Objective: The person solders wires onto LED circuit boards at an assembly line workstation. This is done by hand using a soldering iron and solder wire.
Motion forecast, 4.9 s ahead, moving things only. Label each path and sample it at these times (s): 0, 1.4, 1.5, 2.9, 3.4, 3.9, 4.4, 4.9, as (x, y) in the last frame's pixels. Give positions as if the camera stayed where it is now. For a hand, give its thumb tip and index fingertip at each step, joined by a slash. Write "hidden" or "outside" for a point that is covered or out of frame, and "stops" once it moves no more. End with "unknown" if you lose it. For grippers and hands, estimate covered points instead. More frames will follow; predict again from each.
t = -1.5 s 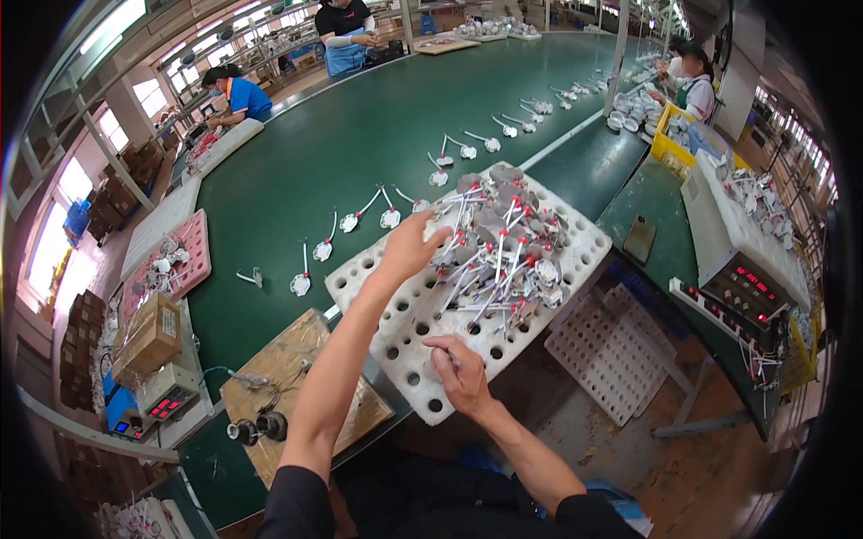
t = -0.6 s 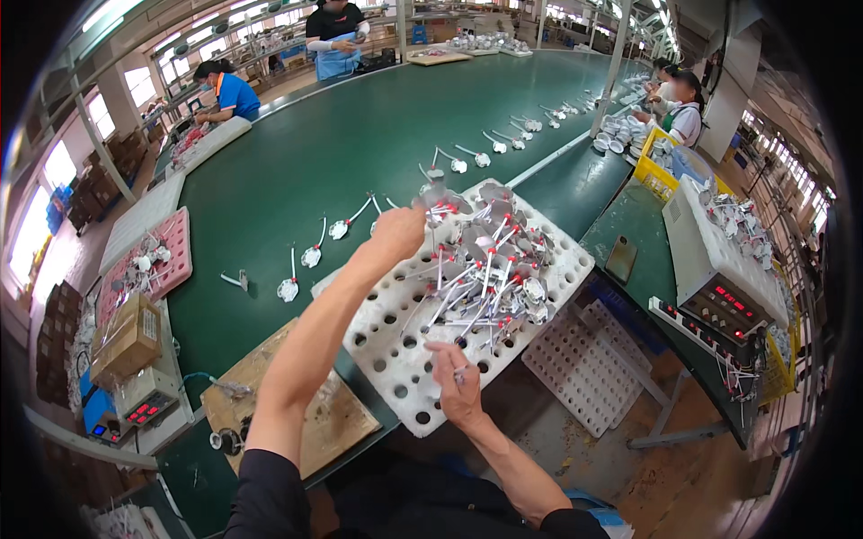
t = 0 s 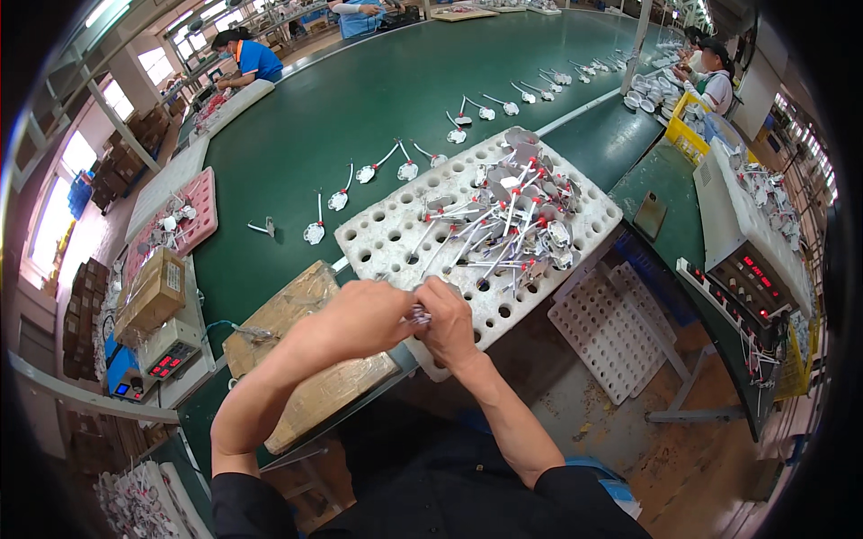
bunch of wired LED boards: (423, 317) (472, 321) (472, 322) (467, 278) (467, 277) (441, 282) (415, 284) (414, 281)
grey-backed LED board with lead: (434, 209) (419, 210) (420, 211) (386, 229) (381, 281) (414, 266) hidden hidden
left hand: (403, 322)/(399, 311) (419, 244)/(430, 239) (424, 237)/(429, 230) (410, 242)/(400, 246) (399, 285)/(395, 288) (429, 260)/(419, 232) (384, 271)/(389, 254) (396, 271)/(403, 261)
right hand: (412, 304)/(422, 303) (452, 303)/(443, 297) (452, 304)/(443, 298) (455, 267)/(469, 274) (444, 259)/(450, 272) (424, 293)/(426, 263) (401, 280)/(414, 281) (404, 292)/(407, 291)

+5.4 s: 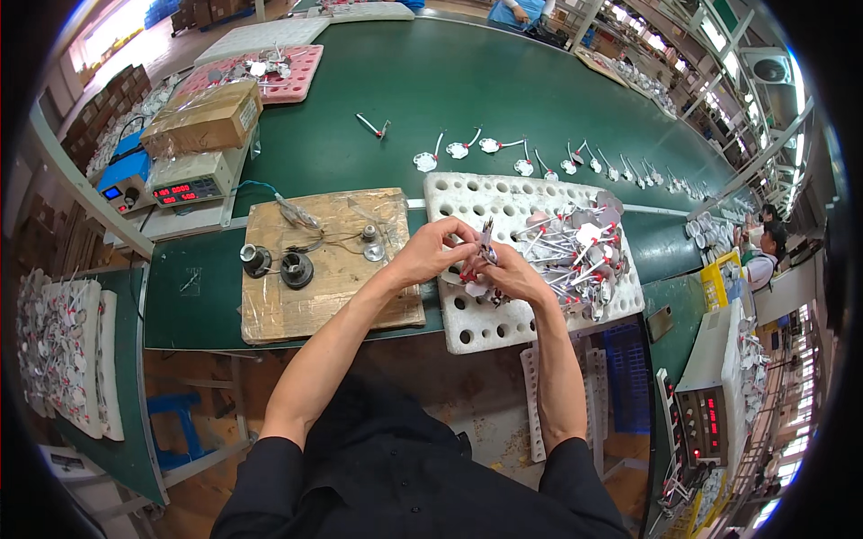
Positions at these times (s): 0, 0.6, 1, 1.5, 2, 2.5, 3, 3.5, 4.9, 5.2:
bunch of wired LED boards: (481, 263) (496, 264) (502, 267) (441, 282) (440, 288) (428, 286) (437, 287) (447, 269) (412, 248) (411, 239)
round LED board with white lead: hidden (447, 270) (412, 295) (425, 317) (429, 320) (428, 317) (402, 312) (383, 303) (385, 280) (382, 274)
left hand: (474, 249)/(475, 245) (445, 229)/(449, 234) (406, 237)/(406, 217) (388, 254)/(400, 255) (390, 262)/(398, 258) (378, 257)/(386, 257) (385, 278)/(406, 274) (397, 308)/(390, 294) (363, 288)/(366, 281) (365, 295)/(365, 286)
right hand: (475, 264)/(469, 261) (486, 247)/(478, 247) (488, 243)/(476, 232) (413, 272)/(416, 275) (405, 287)/(409, 290) (403, 281)/(407, 283) (405, 261)/(404, 265) (419, 250)/(423, 252) (396, 251)/(409, 252) (397, 245)/(412, 246)

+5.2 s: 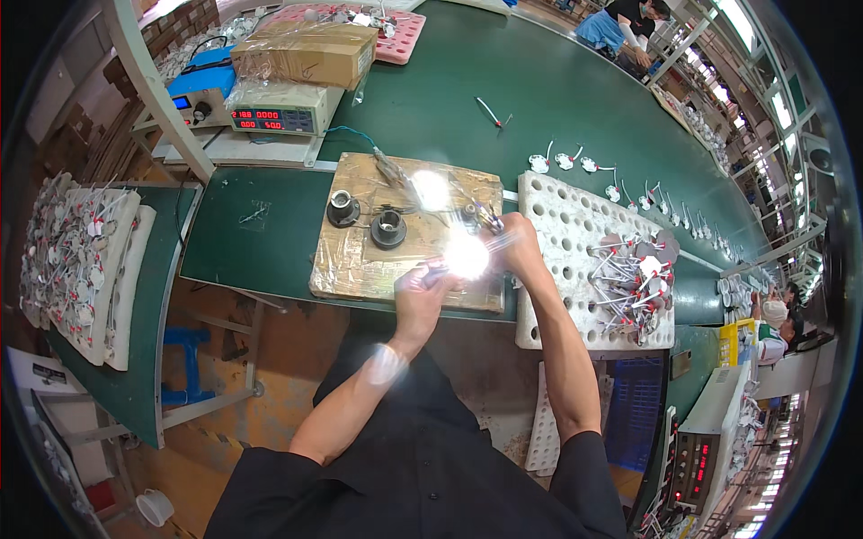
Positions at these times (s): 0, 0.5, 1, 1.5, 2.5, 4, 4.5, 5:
bunch of wired LED boards: (498, 229) (501, 222) (498, 218) (499, 218) (499, 218) (543, 278) (553, 278) (540, 272)
round LED board with white lead: (467, 256) (478, 256) (479, 252) (478, 252) (477, 254) (487, 115) stops
round LED board with white lead: hidden hidden hidden hidden hidden hidden (509, 271) (491, 287)
left hand: (452, 273)/(452, 264) (456, 275)/(454, 266) (453, 271)/(451, 263) (454, 269)/(453, 267) (454, 269)/(453, 270) (512, 262)/(520, 243) (510, 264)/(511, 260) (487, 276)/(491, 277)
right hand: (484, 232)/(497, 236) (480, 236)/(492, 238) (475, 226)/(488, 228) (483, 228)/(494, 230) (486, 230)/(496, 233) (547, 244)/(530, 235) (565, 244)/(543, 232) (532, 234)/(518, 237)

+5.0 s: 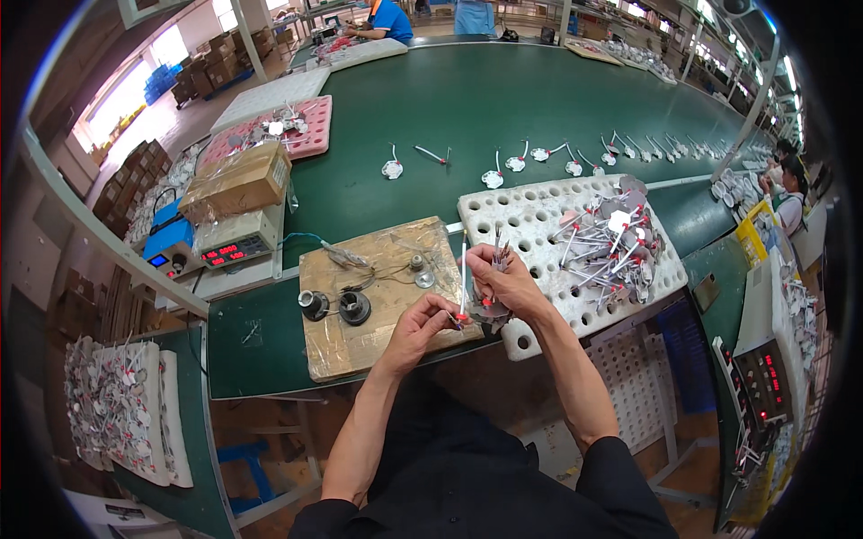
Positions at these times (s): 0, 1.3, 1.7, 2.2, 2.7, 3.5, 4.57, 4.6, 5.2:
bunch of wired LED boards: (495, 287) (470, 281) (457, 308) (463, 300) (475, 278) (454, 269) (455, 257) stops
round LED board with white lead: (454, 321) (452, 336) (459, 355) (454, 362) (445, 327) (432, 308) (443, 300) stops
left hand: (447, 313)/(453, 311) (425, 321)/(427, 313) (410, 287)/(413, 282) (412, 300)/(420, 300) (442, 345)/(431, 316) (417, 318)/(419, 311) (425, 321)/(423, 315) stops
right hand: (469, 259)/(461, 266) (442, 274)/(445, 274) (430, 309)/(440, 305) (434, 302)/(437, 304) (453, 263)/(457, 265) (447, 274)/(458, 273) (463, 264)/(466, 258) stops

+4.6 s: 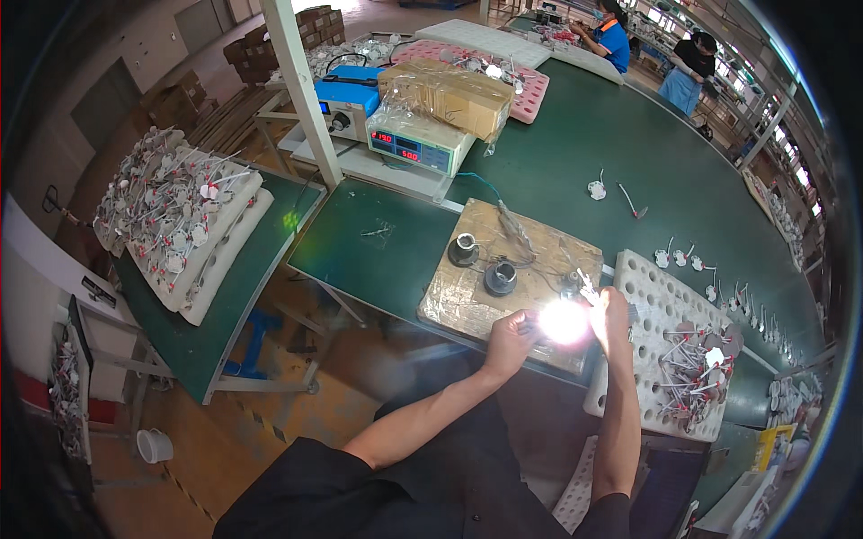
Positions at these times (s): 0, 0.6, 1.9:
bunch of wired LED boards: (591, 292) (592, 294) (617, 321)
round LED board with white lead: (562, 321) (565, 323) (558, 295)
left hand: (545, 330)/(545, 323) (547, 328)/(545, 328) (545, 299)/(542, 296)

